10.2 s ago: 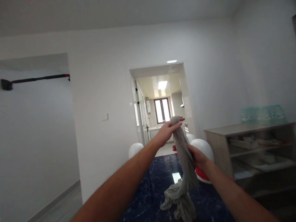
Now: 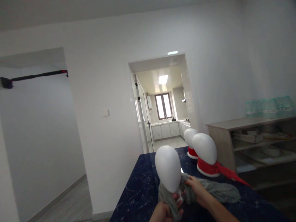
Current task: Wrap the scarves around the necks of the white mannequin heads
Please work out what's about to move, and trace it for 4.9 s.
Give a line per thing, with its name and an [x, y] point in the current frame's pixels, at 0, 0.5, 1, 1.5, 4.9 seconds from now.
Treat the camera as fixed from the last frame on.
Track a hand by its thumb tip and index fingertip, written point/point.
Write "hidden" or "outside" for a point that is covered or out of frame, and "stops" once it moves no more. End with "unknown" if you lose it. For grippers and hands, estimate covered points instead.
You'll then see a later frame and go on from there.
gray scarf: [191, 190] [190, 192] [186, 195] [184, 199] [194, 186]
left hand: [173, 211]/[174, 194] [183, 201]/[181, 191] [181, 195]/[179, 189] [172, 194]/[170, 189] [173, 198]/[167, 177]
right hand: [184, 182]/[181, 178] [182, 191]/[179, 190] [175, 202]/[174, 200] [183, 191]/[184, 189] unknown

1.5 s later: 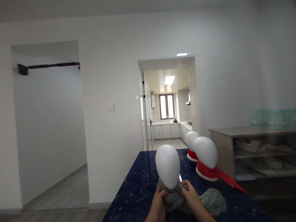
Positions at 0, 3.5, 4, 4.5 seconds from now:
gray scarf: [180, 199] [191, 187] [195, 183] [192, 188]
left hand: [169, 192]/[168, 187] [171, 195]/[165, 175] [171, 200]/[166, 174] [172, 201]/[166, 175]

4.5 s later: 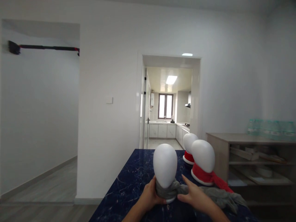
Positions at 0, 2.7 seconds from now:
gray scarf: [187, 191] [231, 213]
white mannequin head: [165, 167] [230, 184]
left hand: [166, 203]/[161, 175] [164, 187]/[164, 180]
right hand: [181, 196]/[181, 176] outside/[187, 209]

